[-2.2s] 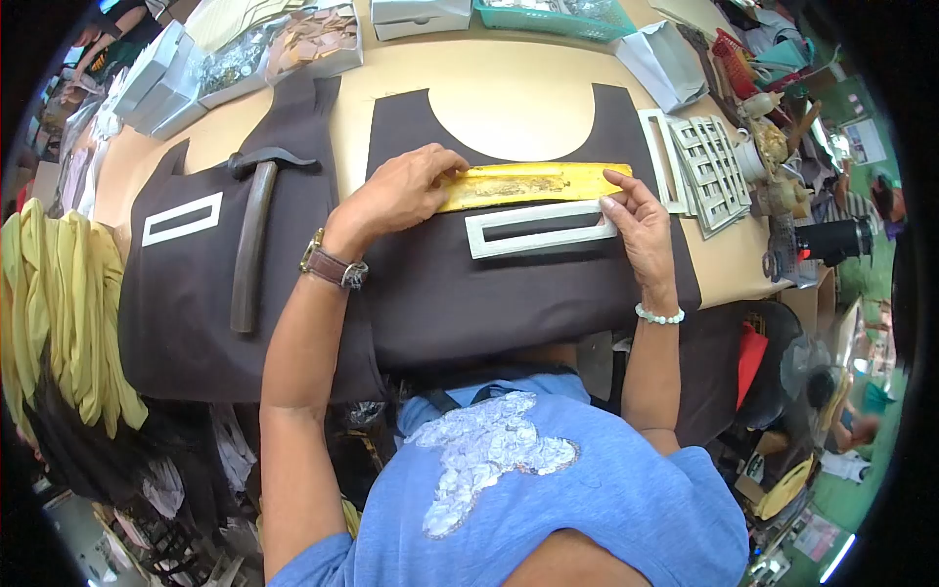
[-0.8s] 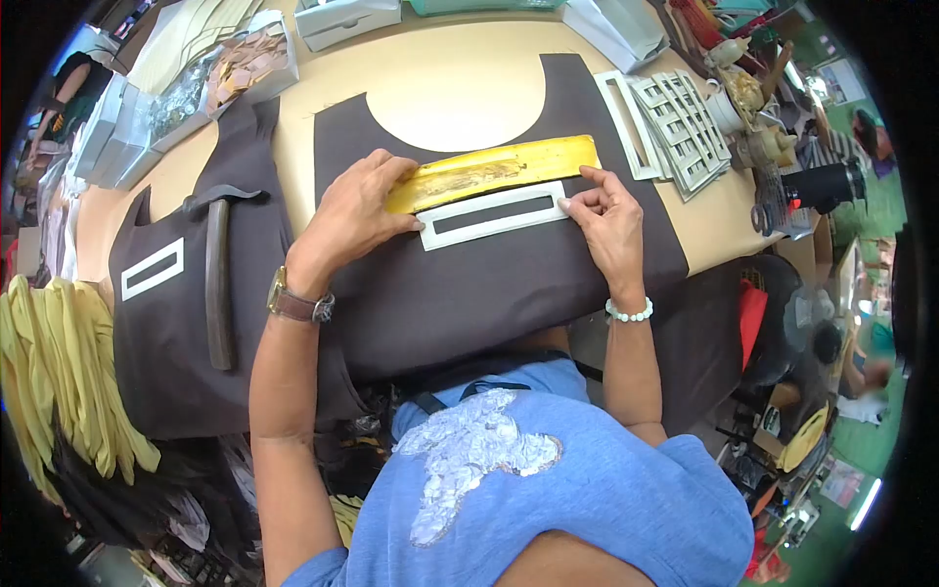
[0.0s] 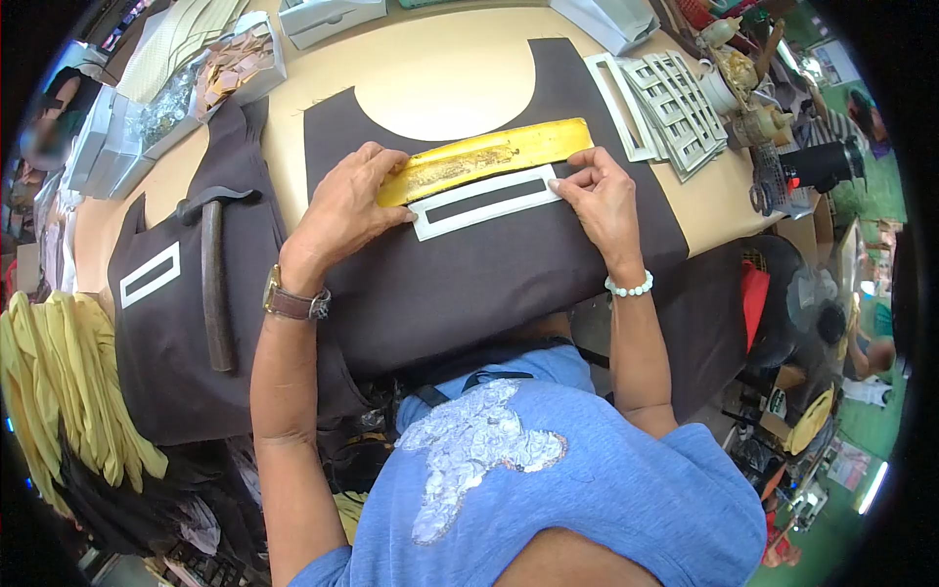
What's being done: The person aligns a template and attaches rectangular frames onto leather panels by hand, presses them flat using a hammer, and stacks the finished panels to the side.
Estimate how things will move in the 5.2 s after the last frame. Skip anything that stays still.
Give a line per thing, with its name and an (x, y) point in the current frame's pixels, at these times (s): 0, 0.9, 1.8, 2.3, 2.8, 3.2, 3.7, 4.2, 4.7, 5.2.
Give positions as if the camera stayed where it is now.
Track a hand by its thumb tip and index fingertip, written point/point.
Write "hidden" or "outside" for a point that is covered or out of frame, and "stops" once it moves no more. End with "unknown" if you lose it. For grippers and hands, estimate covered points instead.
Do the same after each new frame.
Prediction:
yellow template strip: (484, 158) (472, 155) (472, 155) (472, 155) (472, 155) (472, 155) (465, 157) (445, 37) stops
white rectangular frame: (484, 201) (490, 195) (487, 199) (488, 200) (484, 201) (484, 201) (484, 201) (484, 201) (431, 332) hidden
white rectangular frame: (621, 107) (621, 107) (621, 107) (621, 107) (621, 107) (617, 91) (672, 98) stops
dark brown leather panel: (491, 252) (491, 252) (491, 252) (491, 252) (491, 252) (491, 252) (491, 252) (485, 237) (462, 328) (178, 518)
left hand: (406, 213)/(403, 162) (388, 259)/(423, 223) (383, 258)/(426, 225) (381, 258)/(424, 224) (385, 268)/(403, 234) (391, 271)/(403, 234) (414, 254)/(364, 215) (376, 253)/(323, 228) (322, 453)/(280, 410) unknown
right hand: (556, 181)/(568, 167) (439, 242)/(424, 203) (596, 180)/(583, 161) (497, 241)/(496, 214) (613, 165)/(623, 154) (654, 135)/(651, 119) (547, 156)/(549, 111) (563, 85)/(589, 73) (634, 235)/(632, 197) unknown

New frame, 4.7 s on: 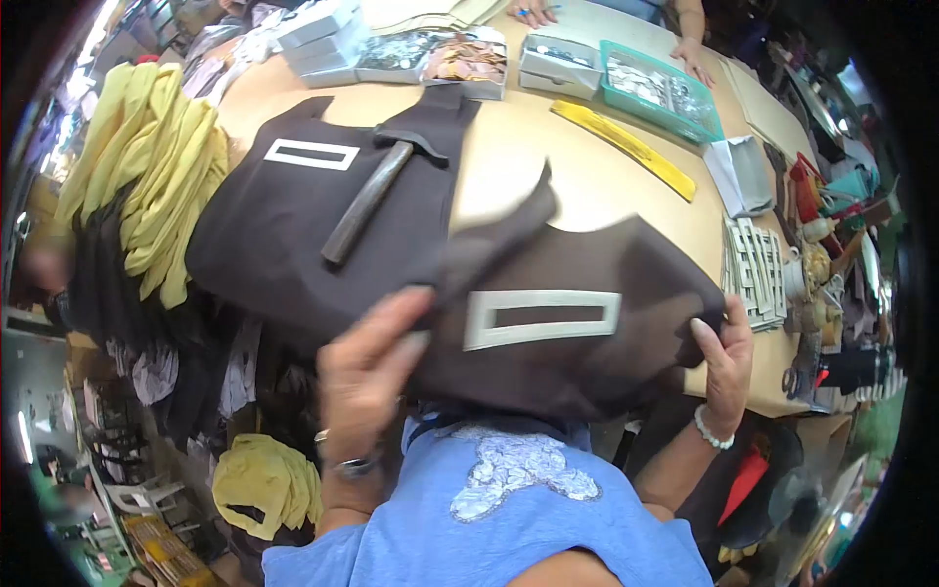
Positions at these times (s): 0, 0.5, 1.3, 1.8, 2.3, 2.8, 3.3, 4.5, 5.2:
white rectangular frame: (543, 317) (79, 191) (311, 160) (322, 157) (297, 154) stops
dark brown leather panel: (550, 338) (232, 307) (334, 241) (338, 228) (341, 241) (344, 240) (340, 238) (326, 222) (326, 222)
dark brown leather panel: (700, 473) (700, 473) (700, 473) (700, 473) (700, 473) (700, 473) (700, 473) (700, 473) (766, 460)
hammer: (373, 191) hidden hidden hidden hidden hidden (445, 169) (382, 196) (382, 196)
right hand: (694, 324)/(702, 301) (265, 175)/(292, 79) (431, 178)/(451, 138) (435, 166)/(443, 142) (440, 164)/(446, 149) (470, 140)/(472, 129) (480, 116)/(482, 97) (701, 407)/(718, 404) (800, 483)/(800, 458)

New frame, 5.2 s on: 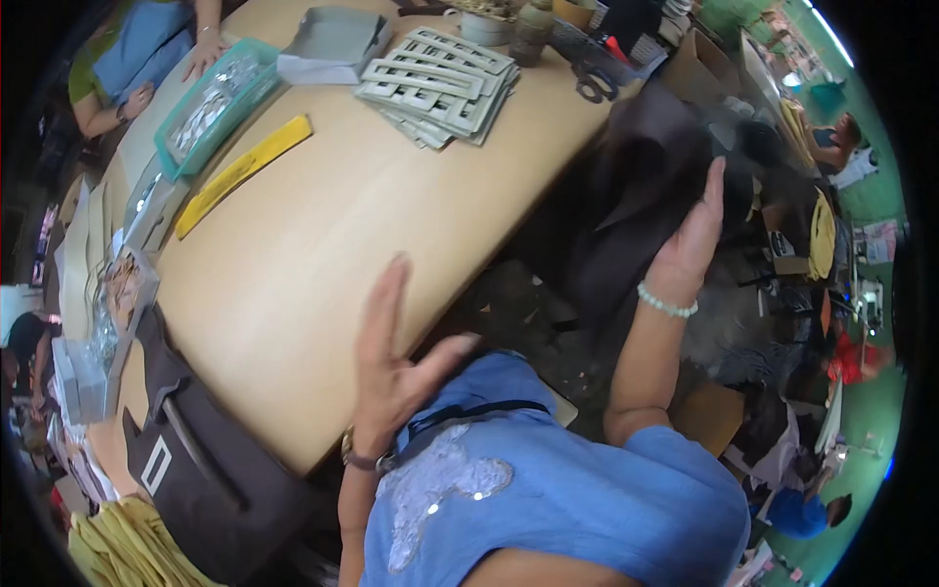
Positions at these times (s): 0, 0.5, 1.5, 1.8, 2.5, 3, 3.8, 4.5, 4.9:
yellow template strip: (242, 170) (242, 170) (221, 186) (225, 181) (299, 284) (320, 270) (312, 275) (311, 260) (304, 263)
dark brown leather panel: (646, 198) (326, 284) (315, 324) (336, 320) stops
left hand: (463, 340)/(398, 259) (252, 373)/(244, 357) (410, 379)/(340, 340) (398, 343)/(337, 314) (412, 339)/(355, 295) (280, 351)/(234, 343) (275, 364)/(235, 356) unknown
right hand: (717, 160)/(684, 138) (263, 259)/(268, 207) (252, 175)/(249, 149) (234, 174)/(235, 152) (290, 234)/(276, 222) (391, 217)/(380, 179) (384, 210)/(372, 181) (383, 215)/(369, 190) (382, 216)/(369, 193)

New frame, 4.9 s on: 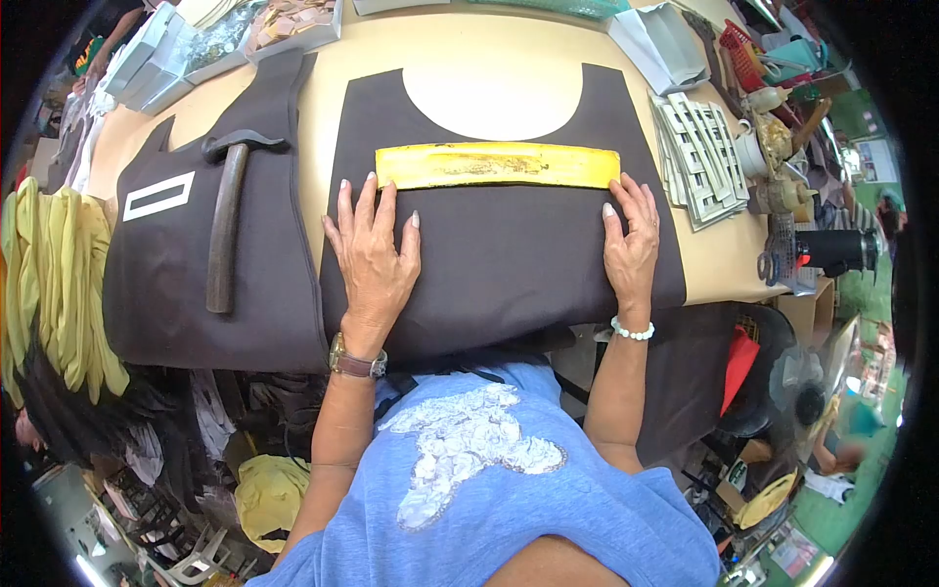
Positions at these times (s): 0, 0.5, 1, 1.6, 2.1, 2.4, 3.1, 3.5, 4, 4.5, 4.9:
left hand: (407, 222)/(390, 181) (410, 222)/(391, 183) (409, 221)/(393, 182) (409, 221)/(394, 185) (410, 222)/(394, 185) (411, 222)/(394, 183) (411, 216)/(398, 179) (430, 212)/(437, 170) (448, 212)/(465, 167) (443, 220)/(468, 173) (443, 219)/(468, 172)

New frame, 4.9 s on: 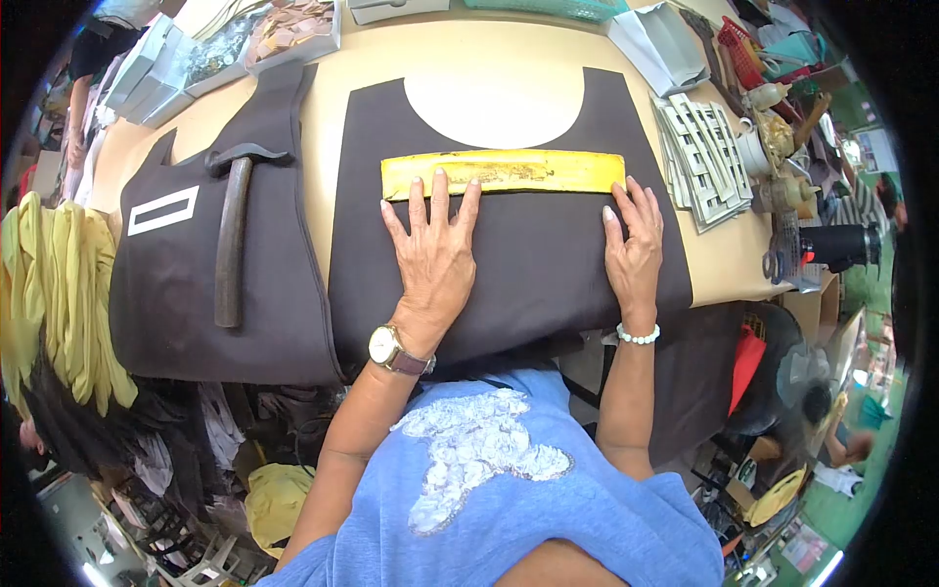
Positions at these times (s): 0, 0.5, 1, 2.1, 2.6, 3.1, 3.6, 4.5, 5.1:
white rectangular frame: (701, 150) (701, 150) (701, 150) (543, 192) (513, 216) stops
left hand: (450, 229)/(474, 181) (449, 229)/(474, 183) (461, 183)/(469, 186) (432, 181)/(451, 171) (429, 205)/(450, 170) (435, 209)/(446, 168) (433, 206)/(448, 169) (416, 250)/(452, 220) (413, 245)/(450, 221)
right hand: (610, 211)/(618, 186) (610, 211)/(618, 186) (630, 184)/(628, 185) (614, 194)/(632, 150) (578, 206)/(601, 169) (586, 204)/(611, 171) (586, 206)/(611, 181) (574, 212)/(582, 181) (583, 227)/(574, 198)

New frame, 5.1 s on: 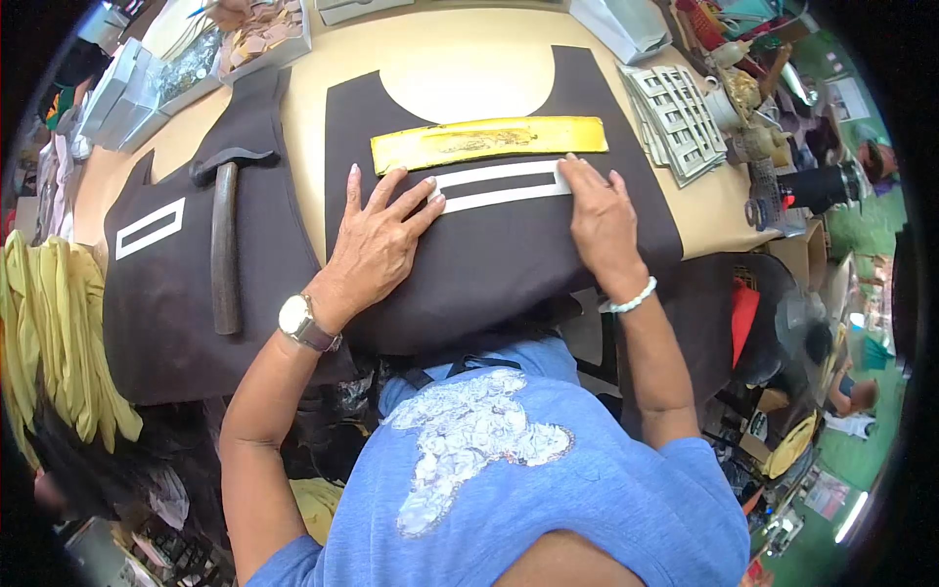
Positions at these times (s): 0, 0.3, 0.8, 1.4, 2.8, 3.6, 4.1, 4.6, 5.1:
yellow template strip: (489, 141) (489, 141) (489, 141) (490, 137) (477, 28) stops
white rectangular frame: (499, 185) (499, 182) (497, 184) (493, 183) hidden (145, 220) (161, 212) stops
dark brown leather panel: (496, 235) (496, 235) (496, 235) (496, 235) (142, 509) (233, 304) (217, 279) (223, 271) (215, 273)
left hand: (406, 226)/(440, 198) (405, 230)/(443, 201) (403, 231)/(440, 203) (409, 222)/(369, 182) unknown
right hand: (570, 190)/(557, 164) (575, 182)/(569, 159) (570, 217)/(563, 189) (528, 149)/(518, 124) outside/(129, 526) (230, 175)/(257, 102) (234, 164)/(261, 110) (282, 141)/(280, 130) (272, 136)/(272, 128)

